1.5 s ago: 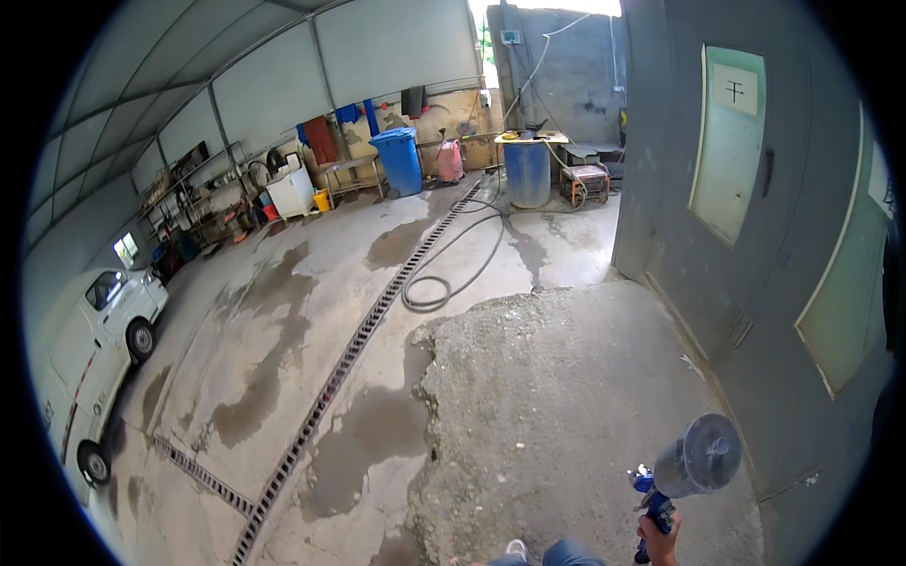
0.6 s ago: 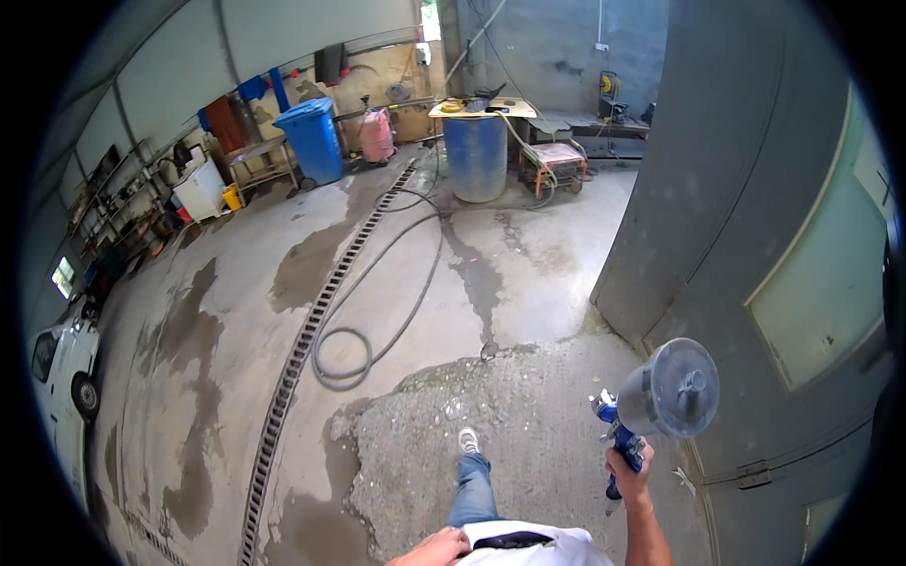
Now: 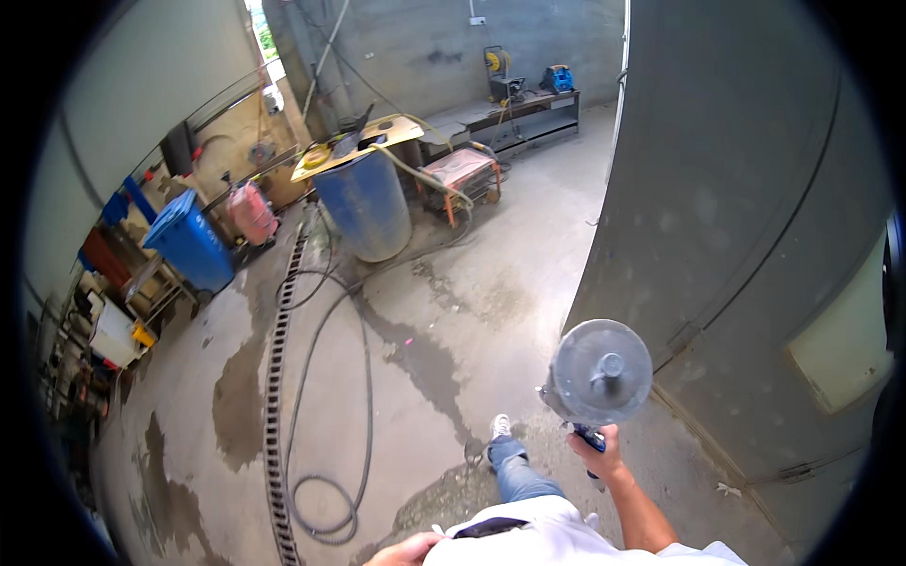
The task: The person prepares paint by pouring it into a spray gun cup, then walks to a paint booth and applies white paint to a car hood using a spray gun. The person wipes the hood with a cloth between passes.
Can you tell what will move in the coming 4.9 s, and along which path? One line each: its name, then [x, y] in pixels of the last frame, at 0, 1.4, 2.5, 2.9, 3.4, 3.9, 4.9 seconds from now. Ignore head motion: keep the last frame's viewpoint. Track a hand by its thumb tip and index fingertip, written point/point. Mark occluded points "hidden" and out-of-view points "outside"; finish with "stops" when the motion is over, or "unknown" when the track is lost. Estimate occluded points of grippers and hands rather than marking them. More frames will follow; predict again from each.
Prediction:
blue spray gun with grey paint cup: [595, 393] [650, 188] [770, 181] [778, 163] [765, 155] [755, 130] [704, 116]
grey metal booth door: hidden [665, 81] hidden hidden [577, 15] [654, 35] [663, 44]
left hand: [444, 540]/[455, 545] [599, 85]/[600, 82] [619, 66]/[612, 64] [609, 83]/[601, 80] [590, 151]/[580, 147] [691, 147]/[680, 142] [698, 152]/[691, 150]
right hand: [568, 442]/[573, 439] [633, 184]/[632, 186] [755, 173]/[757, 177] [768, 161]/[771, 165] [764, 164]/[764, 165] [756, 145]/[757, 147] [708, 120]/[704, 127]

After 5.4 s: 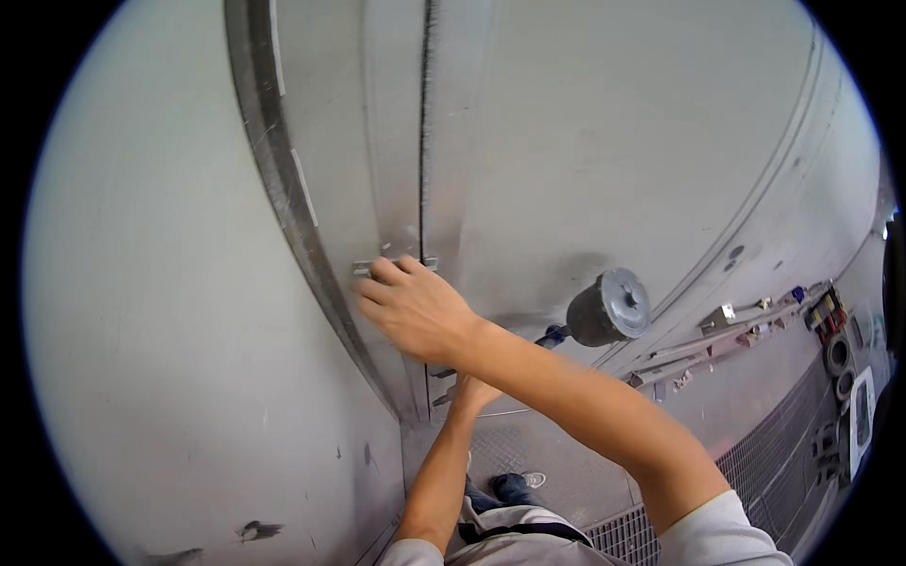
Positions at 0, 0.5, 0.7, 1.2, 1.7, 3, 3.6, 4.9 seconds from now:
blue spray gun with grey paint cup: [580, 325] [498, 315] [523, 308] [701, 406] [782, 502] [785, 561] outside [846, 460]
grey metal booth door: [602, 184] [504, 144] [504, 144] hidden hidden hidden hidden hidden
grey air hose with red coupling: [782, 519] [782, 519] [782, 519] [782, 519] [782, 519] [782, 519] [770, 496] [848, 405]
left hand: [511, 378]/[502, 364] [455, 369]/[447, 354] [477, 380]/[471, 357] [678, 463]/[671, 464] [769, 500]/[768, 495] [775, 503]/[773, 502] [745, 522]/[743, 518] [843, 355]/[843, 352]
right hand: [392, 318]/[381, 309] [525, 424]/[518, 413] [615, 549]/[616, 543] [684, 547]/[683, 544] [780, 498]/[780, 501] [784, 553]/[783, 553] [764, 560]/[764, 561] [846, 456]/[843, 460]

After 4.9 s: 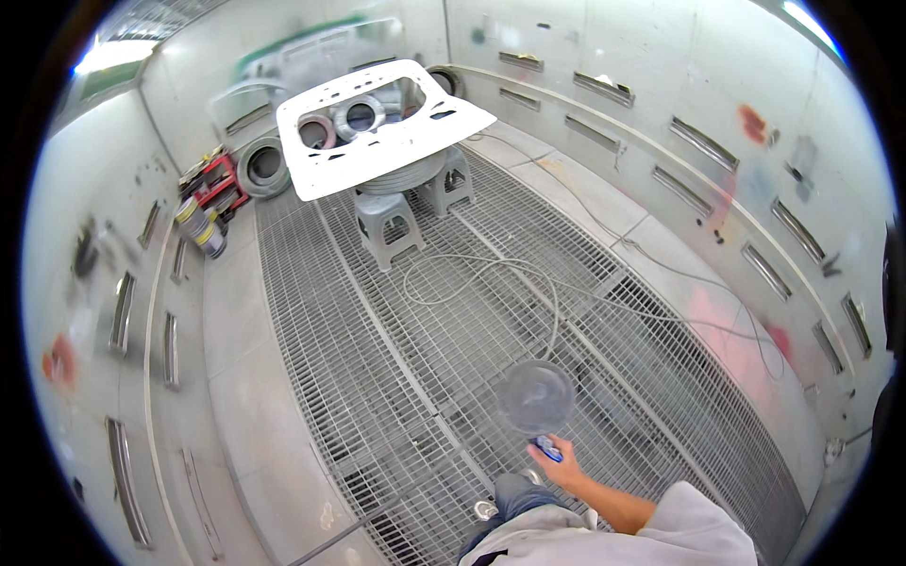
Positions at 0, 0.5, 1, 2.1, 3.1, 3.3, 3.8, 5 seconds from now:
blue spray gun with grey paint cup: [538, 416] [358, 323] [237, 215] [176, 130] [203, 130] [216, 143] [232, 141] [227, 151]
grey air hose with red coupling: [340, 538] [260, 411] [220, 292] [206, 206] [217, 180] [217, 180] [206, 187] [208, 181]
right hand: [530, 450]/[535, 442] [366, 344]/[372, 332] [241, 235]/[242, 236] [178, 146]/[181, 147] [199, 141]/[206, 132] [210, 150]/[218, 150] [224, 152]/[227, 155] [219, 163]/[223, 162]

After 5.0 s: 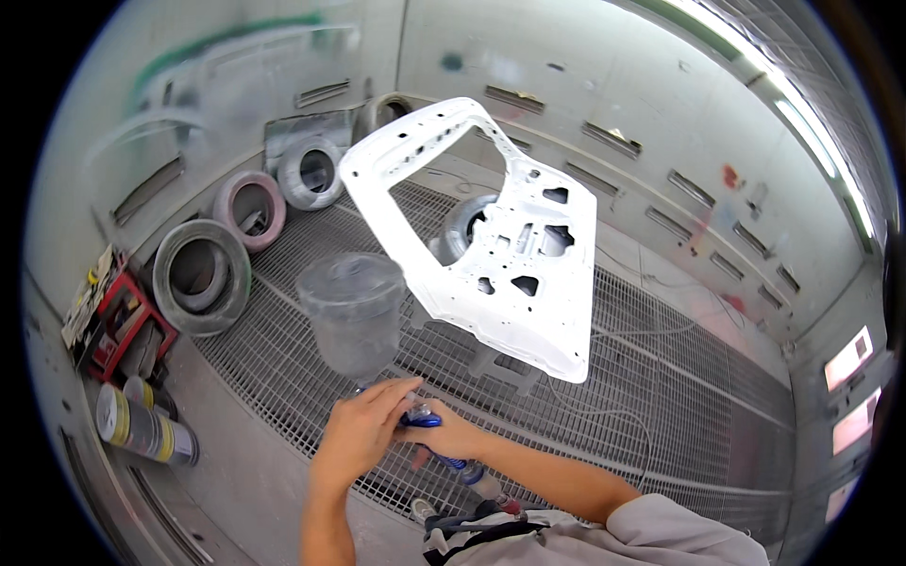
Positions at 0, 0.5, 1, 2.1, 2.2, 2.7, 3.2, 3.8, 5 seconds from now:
blue spray gun with grey paint cup: [368, 371] [369, 374] [407, 354] [399, 356] [393, 359] [368, 365] [370, 364] [367, 366] [392, 360]
grey air hose with red coupling: [498, 515] [500, 514] [484, 524] [484, 527] [494, 523] [513, 513] [511, 515] [510, 512] [479, 530]
left hand: [406, 403]/[414, 382] [407, 409]/[408, 387] [463, 465]/[457, 454] [490, 458]/[478, 439] [484, 460]/[471, 444] [470, 464]/[456, 451] stops
right hand: [398, 434]/[383, 417] [396, 435]/[384, 420] [415, 410]/[405, 395] [414, 401]/[422, 399] [426, 403]/[437, 392] [413, 400]/[427, 390] [410, 398]/[432, 396] [401, 401]/[423, 392] [397, 410]/[395, 412]

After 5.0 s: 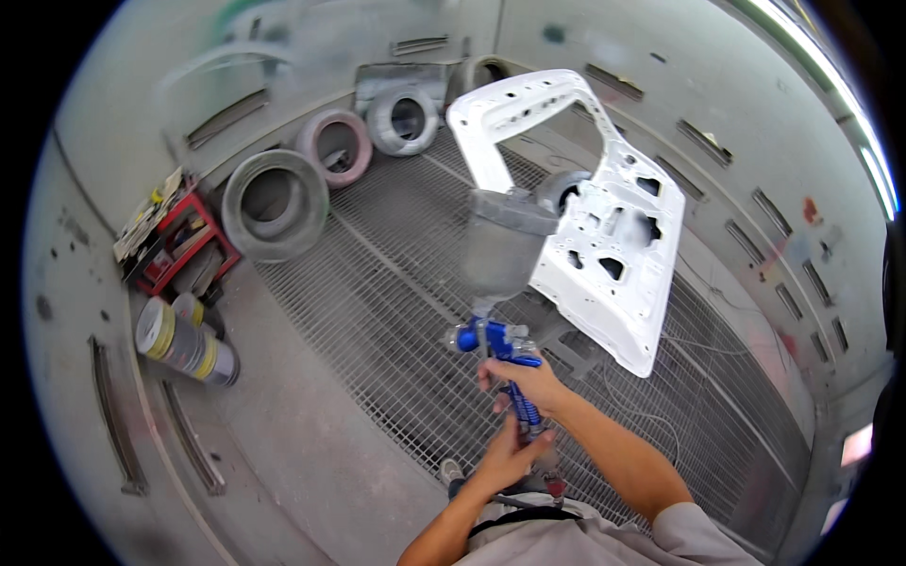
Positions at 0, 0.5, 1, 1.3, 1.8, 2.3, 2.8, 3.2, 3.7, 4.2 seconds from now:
blue spray gun with grey paint cup: [487, 311] [524, 325] [696, 357] [766, 367] [769, 329] [762, 280] [752, 231] [722, 209] [717, 233] [715, 215]
grey air hose with red coupling: [538, 502] [598, 496] [688, 472] [709, 471] [759, 401] [770, 330] [732, 269] [726, 271] [706, 291] [727, 243]
left hand: [541, 438]/[534, 418] [567, 371]/[569, 354] [700, 396]/[706, 379] [679, 465]/[679, 458] [672, 335]/[667, 314] [641, 345]/[629, 324] [722, 275]/[717, 268] [715, 280]/[712, 279] [698, 299]/[695, 301] [728, 250]/[724, 250]
right hand: [486, 364]/[481, 366] [533, 396]/[519, 380] [686, 392]/[679, 383] [756, 384]/[752, 378] [764, 349]/[761, 343] [759, 294]/[756, 292] [749, 247]/[746, 244] [727, 223]/[723, 227] [726, 244]/[720, 247] [726, 224]/[719, 227]

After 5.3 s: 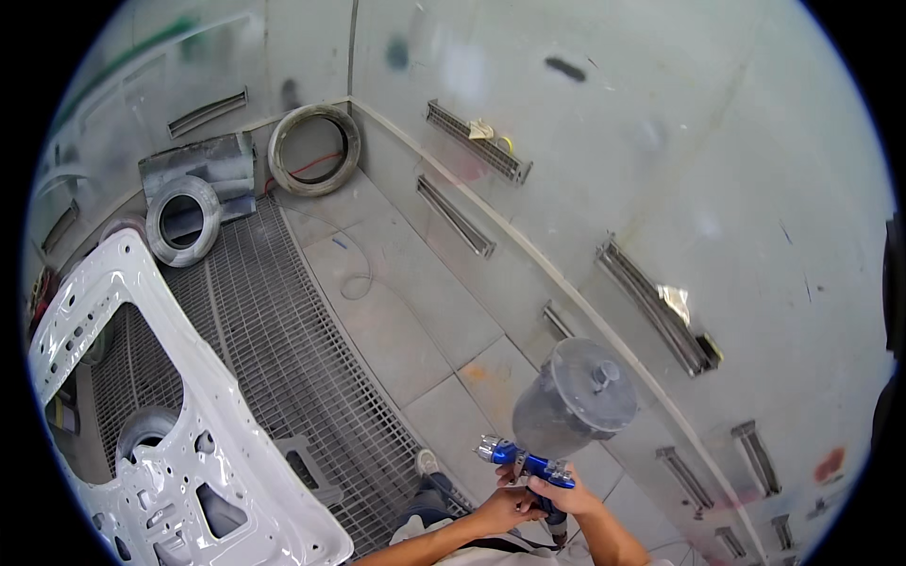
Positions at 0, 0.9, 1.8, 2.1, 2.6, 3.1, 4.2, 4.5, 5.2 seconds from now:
blue spray gun with grey paint cup: [541, 441] [526, 227] [516, 155] [461, 144] [385, 217] [325, 291] [232, 296] [221, 321] [223, 425]
grey air hose with red coupling: [524, 507] [481, 250] [485, 187] [467, 222] [383, 415] [361, 489] [318, 418] [332, 416] [335, 509]
beige wiping cloth: [481, 130] [481, 130] [462, 127] [440, 171] [408, 290] [406, 376] [311, 534] [288, 499] outside
left hand: [542, 516]/[530, 508] [469, 183]/[464, 190] [455, 145]/[453, 143] [461, 205]/[455, 202] [412, 301]/[388, 301] [407, 395]/[395, 387] [324, 506]/[298, 522] [281, 466]/[279, 485] outside
right hand: [526, 478]/[510, 474] [514, 235]/[506, 235] [507, 165]/[501, 166] [449, 174]/[445, 169] [410, 271]/[382, 262] [362, 325]/[338, 332] [254, 313]/[255, 321] [251, 343]/[254, 348] [260, 454]/[269, 440]

